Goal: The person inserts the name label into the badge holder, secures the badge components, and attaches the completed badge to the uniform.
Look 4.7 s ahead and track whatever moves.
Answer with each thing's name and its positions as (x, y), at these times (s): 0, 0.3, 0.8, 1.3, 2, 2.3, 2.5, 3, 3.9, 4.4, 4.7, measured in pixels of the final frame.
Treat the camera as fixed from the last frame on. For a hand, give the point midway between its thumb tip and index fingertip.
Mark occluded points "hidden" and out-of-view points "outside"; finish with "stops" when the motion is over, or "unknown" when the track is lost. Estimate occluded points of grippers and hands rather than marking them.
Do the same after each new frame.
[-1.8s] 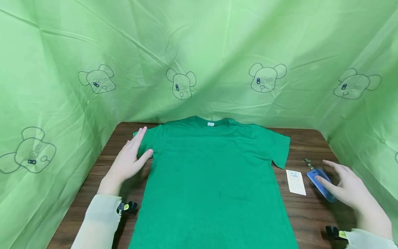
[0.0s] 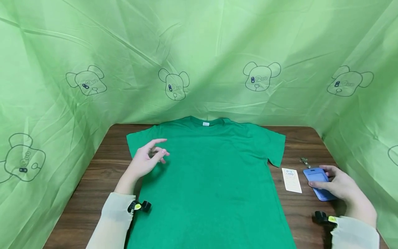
blue badge holder: (320, 184) (323, 179) (315, 164) (280, 146) (228, 142) (221, 144) (218, 147) (214, 148) (213, 153) (215, 160) (218, 157)
metal badge clip with clear strap: (305, 161) (309, 159) (311, 144) (275, 124) (225, 120) (219, 122) (215, 127) hidden hidden (222, 134) (224, 133)
left hand: (164, 145) (172, 147) (181, 149) (192, 143) (207, 137) (209, 138) (209, 140) (207, 139) (208, 144) (212, 151) (212, 153)
right hand: (320, 175) (324, 171) (315, 156) (280, 135) (228, 129) (222, 132) (218, 136) (217, 139) (219, 141) (220, 138) (222, 136)

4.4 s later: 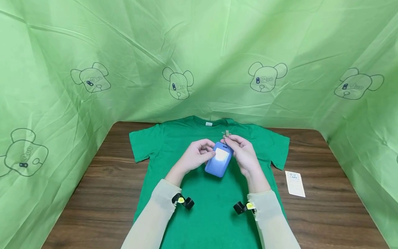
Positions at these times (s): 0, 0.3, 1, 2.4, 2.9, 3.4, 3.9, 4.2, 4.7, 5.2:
blue badge holder: (218, 160) (222, 157) (222, 155) (212, 153) (210, 146) (212, 147) (215, 153) (216, 154) (217, 150) (218, 150)
left hand: (215, 152) (216, 153) (215, 153) (212, 145) (212, 145) (213, 147) (214, 145) (213, 144) (215, 145) (217, 143)

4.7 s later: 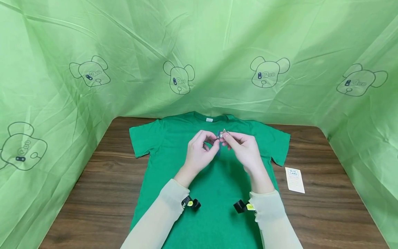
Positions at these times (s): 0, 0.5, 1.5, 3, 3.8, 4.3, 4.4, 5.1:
left hand: (216, 141) (217, 140) (217, 138) (218, 138) (217, 137) (215, 136) (214, 135) (210, 135)

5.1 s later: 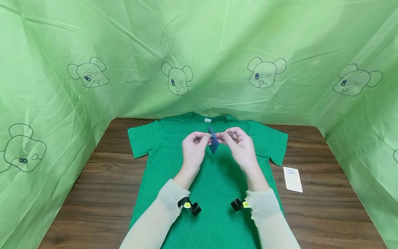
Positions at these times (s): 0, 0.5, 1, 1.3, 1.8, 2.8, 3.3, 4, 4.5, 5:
metal badge clip with clear strap: (228, 133) (229, 132) (230, 132) (232, 131) (232, 131) (233, 131) (238, 131) (241, 136) (270, 139) (298, 143)
left hand: (208, 136) (210, 136) (211, 137) (213, 136) (217, 139) stops
right hand: (223, 134) (224, 133) (224, 133) (225, 133) (225, 133) (228, 133) (234, 132) (236, 138) (264, 140) (291, 145)

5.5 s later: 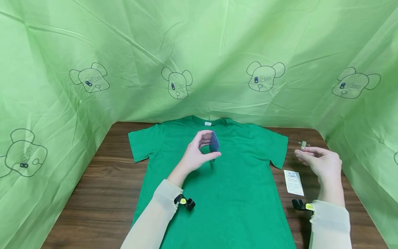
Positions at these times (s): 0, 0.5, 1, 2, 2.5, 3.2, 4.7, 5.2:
blue badge holder: (214, 143) (215, 144) (216, 144) (217, 145) (218, 146) (225, 152) stops
metal badge clip with clear strap: (303, 145) (309, 153) (303, 156) stops
left hand: (216, 143) (217, 144) (217, 144) (218, 145) (220, 146) (228, 152) (218, 151) (218, 151)
right hand: (300, 151) (313, 157) (309, 161) (311, 161) (302, 149) (253, 144) (239, 150) (237, 152)

